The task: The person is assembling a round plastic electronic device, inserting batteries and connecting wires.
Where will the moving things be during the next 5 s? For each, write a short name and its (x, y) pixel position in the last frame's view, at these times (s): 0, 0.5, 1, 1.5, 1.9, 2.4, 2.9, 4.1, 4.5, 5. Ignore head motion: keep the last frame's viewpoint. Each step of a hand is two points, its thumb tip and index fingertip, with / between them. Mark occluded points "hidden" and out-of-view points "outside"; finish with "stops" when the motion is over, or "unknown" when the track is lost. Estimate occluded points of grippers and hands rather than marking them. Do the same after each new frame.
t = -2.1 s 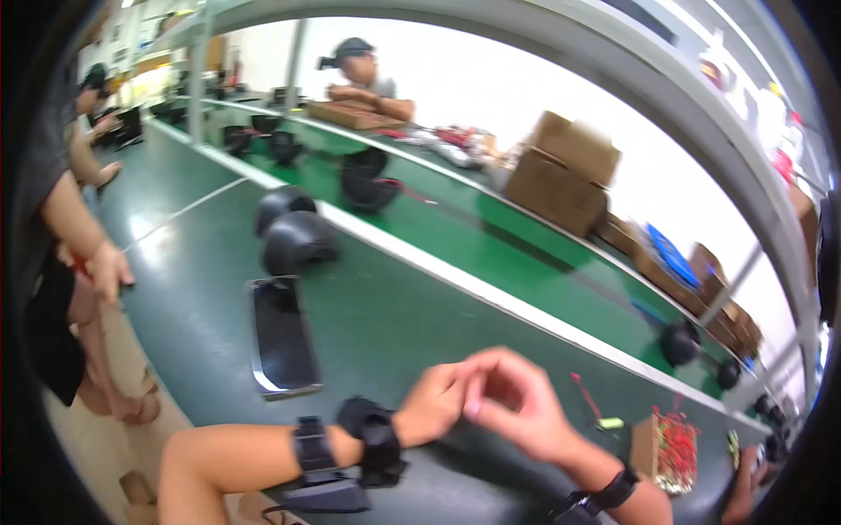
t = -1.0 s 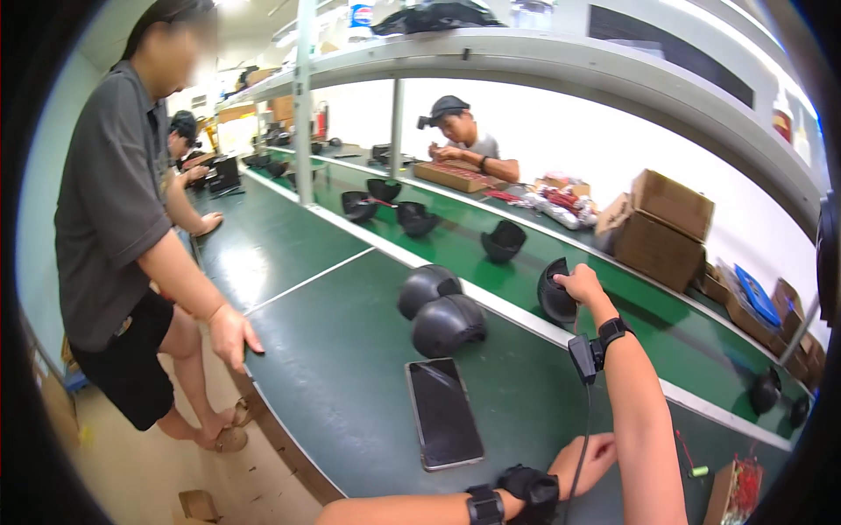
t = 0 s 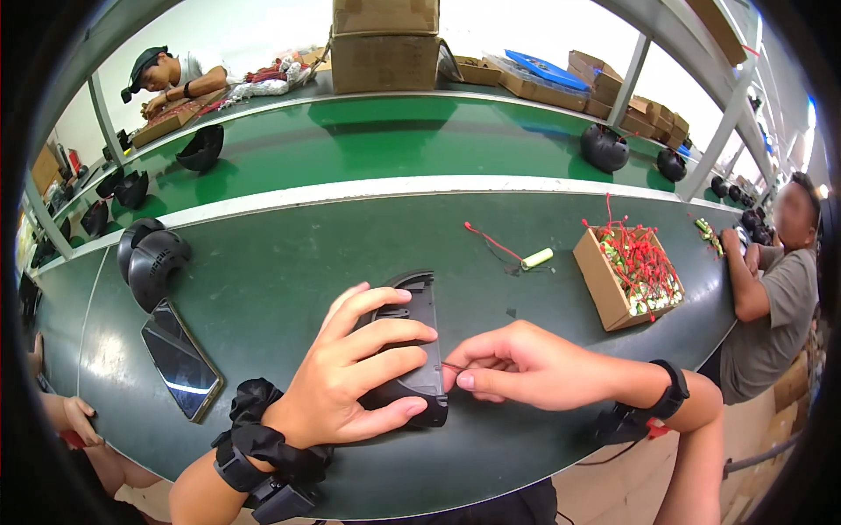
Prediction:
black shell half with speaker and wire: (405, 349) (414, 334) (455, 395) (431, 344) (395, 338) (402, 341) (417, 341) (424, 351) (420, 353) (430, 358)
green battery with wires: (536, 259) hidden hidden hidden (532, 267) (524, 272) (506, 312) (558, 229) (536, 234) (536, 234)
left hand: (426, 402)/(417, 362) (429, 411)/(431, 374) (422, 391)/(405, 372) (376, 338)/(390, 344) (310, 292)/(329, 321) (325, 305)/(336, 336) (344, 328)/(348, 358) (358, 336)/(361, 363) (356, 337)/(356, 366) (362, 362)/(356, 389)
right hand: (458, 383)/(454, 389) (467, 342)/(481, 322) (444, 362)/(440, 330) (529, 249)/(524, 229) (545, 260)/(536, 255) (523, 276)/(517, 267) (515, 306)/(502, 300) (566, 211)/(560, 187) (546, 198)/(536, 188) (669, 217)/(662, 200)

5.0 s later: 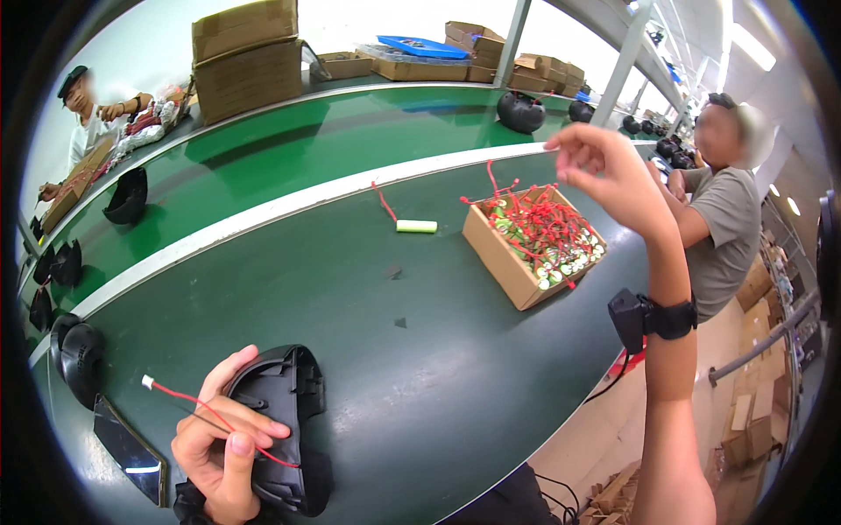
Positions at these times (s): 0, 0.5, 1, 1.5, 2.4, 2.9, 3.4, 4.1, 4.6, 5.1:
black shell half with speaker and wire: (281, 427) (296, 426) (298, 422) (296, 428) (293, 437) (299, 426) (308, 436) (309, 438) (320, 442) (327, 450)
green battery with wires: hidden hidden hidden (602, 240) (348, 366) (346, 379) (349, 396) (343, 396) (354, 395) (368, 412)
left hand: (241, 430)/(257, 452) (257, 429)/(271, 450) (266, 424)/(277, 443) (261, 430)/(274, 448) (252, 462)/(278, 464) (247, 441)/(276, 464) (284, 466)/(297, 471) (291, 460)/(300, 474) (311, 449)/(318, 460) (305, 453)/(311, 464)
right hand: (569, 171)/(557, 155) (562, 273)/(564, 268) (535, 264)/(544, 262) (597, 178)/(589, 198) (369, 352)/(363, 333) (369, 371)/(364, 354) (358, 395)/(370, 381) (349, 399)/(360, 390) (355, 395)/(365, 390) (374, 419)/(332, 362)

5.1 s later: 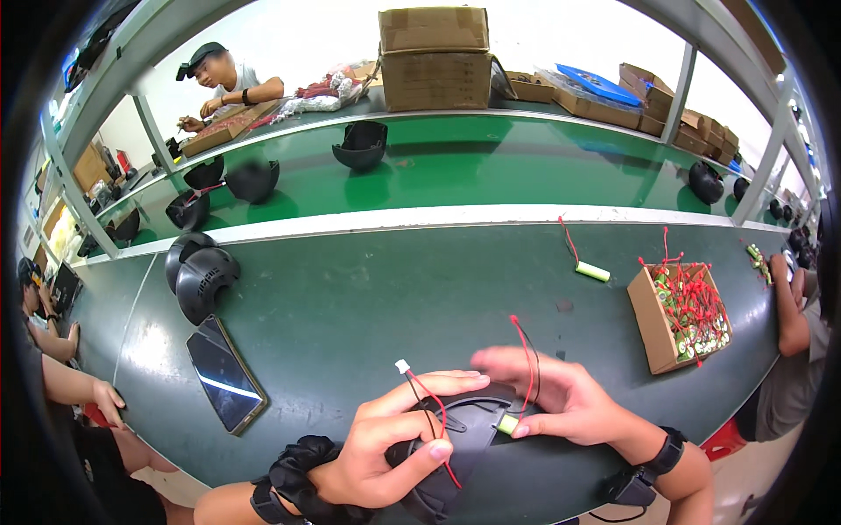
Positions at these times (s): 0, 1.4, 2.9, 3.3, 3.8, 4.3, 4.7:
black shell half with speaker and wire: (460, 446) (444, 437) (356, 344) (352, 342) (395, 375) (422, 396) (428, 405)
green battery with wires: (506, 424) hidden (375, 295) (370, 293) (420, 328) hidden hidden
plain black shell half: (360, 146) (360, 146) (360, 146) (376, 146) (478, 368) (479, 396) (484, 403)
left hand: (451, 445)/(441, 455) (453, 444)/(444, 450) (336, 315)/(341, 328) (338, 304)/(350, 312) (390, 344)/(398, 355) (417, 375)/(424, 382) (420, 387)/(424, 396)
right hand: (509, 431)/(492, 371) (466, 443)/(451, 426) (411, 162)/(417, 143) (416, 157)/(413, 151) (507, 301)/(492, 295) (496, 351)/(471, 313) (499, 358)/(464, 319)

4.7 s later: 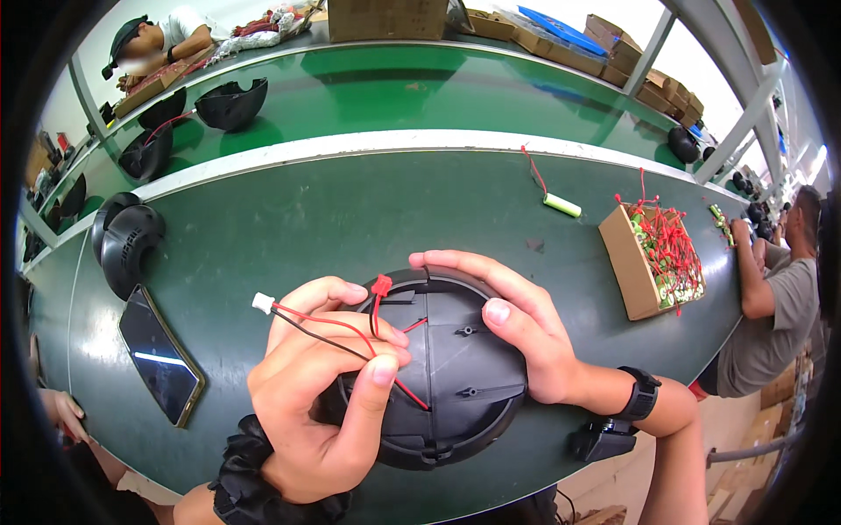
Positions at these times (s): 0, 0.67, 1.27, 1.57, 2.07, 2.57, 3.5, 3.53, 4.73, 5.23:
black shell half with speaker and wire: (397, 370) (404, 381) (403, 364) (386, 357) (379, 139) (386, 77) (432, 69) stops
plain black shell half: (474, 367) (479, 375) (477, 366) (452, 356) (431, 132) (417, 73) (460, 78) stops
black shell half with speaker and wire: (146, 155) (146, 155) (146, 155) (146, 155) (146, 155) (146, 155) (201, 141) (202, 142) (408, 334) (436, 351)
left hand: (388, 352)/(393, 362) (395, 375)/(399, 379) (397, 345)/(402, 352) (396, 355)/(400, 356) (340, 316)/(307, 258) (378, 322)/(356, 280) (347, 310)/(327, 292) (334, 300)/(317, 283) (443, 430)/(450, 393) (462, 432)/(444, 401)
right hand: (484, 306)/(433, 258) (499, 322)/(435, 266) (514, 345)/(487, 208) (429, 477)/(473, 294) (395, 181)/(446, 74) (385, 87)/(443, 28) (234, 124)/(238, 130) (245, 128)/(247, 133) (503, 384)/(495, 362) (689, 204)/(688, 176)

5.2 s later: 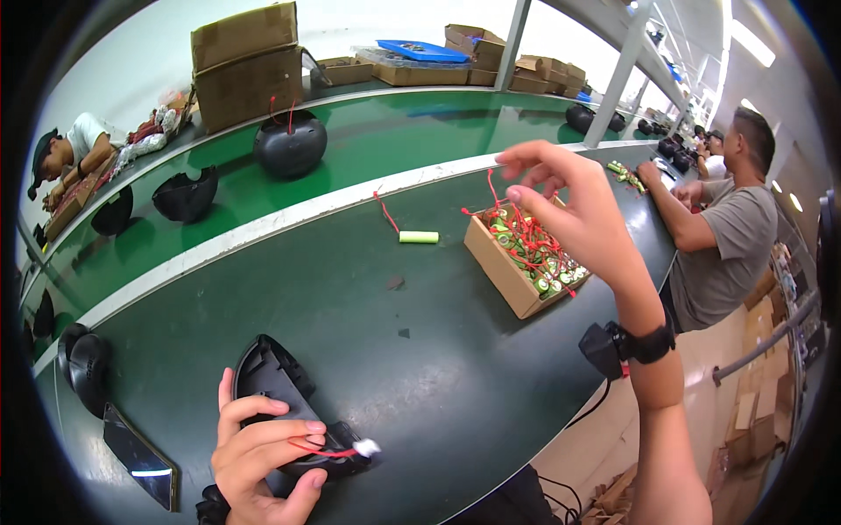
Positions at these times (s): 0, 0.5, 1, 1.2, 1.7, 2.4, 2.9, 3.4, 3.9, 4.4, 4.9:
black shell half with speaker and wire: (289, 409) (286, 416) (292, 416) (292, 416) (296, 417) (288, 413) (280, 423) (268, 444) (287, 444) (288, 453) (301, 460)
bunch of green wired batteries: hidden hidden (530, 264) (539, 271) (550, 194) (408, 309) stops
green battery with wires: hidden hidden hidden hidden hidden (359, 246) (356, 243) (305, 182) (316, 392) (321, 410) (334, 418)
left hand: (332, 471)/(310, 447) (314, 478)/(294, 446) (312, 477)/(287, 446) (318, 480)/(286, 445) (327, 481)/(293, 447) (319, 488)/(285, 457) (316, 495)/(276, 463) (259, 464)/(260, 468) (250, 465)/(255, 478) (278, 492)/(271, 499) (317, 507)/(301, 517)
right hand: (515, 194)/(508, 165) (549, 289)/(543, 277) (539, 287)/(521, 259) (542, 271)/(531, 252) (565, 170)/(566, 166) (448, 323)/(449, 307) (366, 237)/(380, 223) (321, 205)/(316, 188) (343, 392)/(344, 388) (331, 413)/(337, 401) (354, 437)/(345, 415)

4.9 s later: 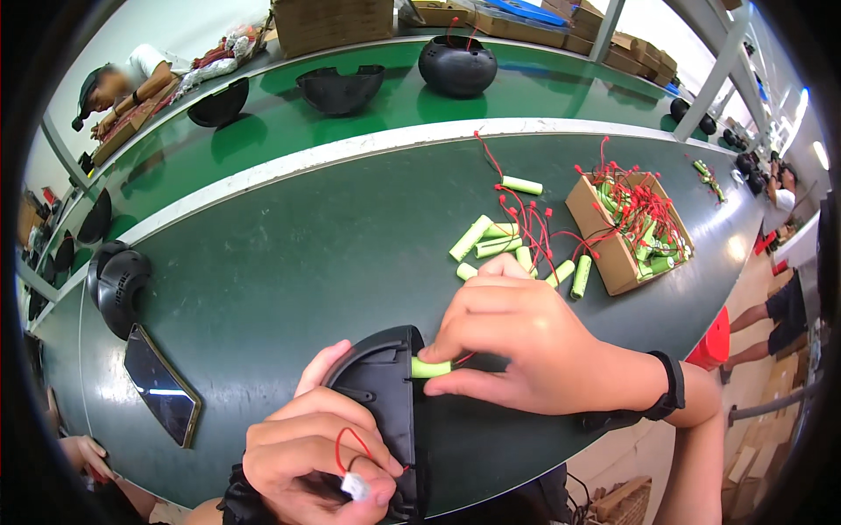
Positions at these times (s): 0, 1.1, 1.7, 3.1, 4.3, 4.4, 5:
black shell half with speaker and wire: (378, 413) (390, 409) (397, 396) (395, 420) (346, 392) (348, 392) (379, 423)
plain black shell half: (340, 89) (340, 89) (340, 89) (340, 89) (444, 403) (437, 403) (473, 423)
green battery with wires: (428, 367) (433, 383) hidden (428, 390) (373, 340) (387, 349) hidden
left hand: (400, 477)/(373, 485) (418, 484)/(400, 495) (425, 501)/(409, 491) (426, 491)/(406, 493) (349, 425)/(334, 438) (368, 434)/(348, 446) (397, 476)/(389, 479)
right hand: (447, 392)/(448, 366) (440, 388)/(405, 343) (456, 473)/(430, 448) (437, 400)/(410, 346) (405, 374)/(426, 340) (408, 306)/(415, 296) (410, 313)/(376, 310)

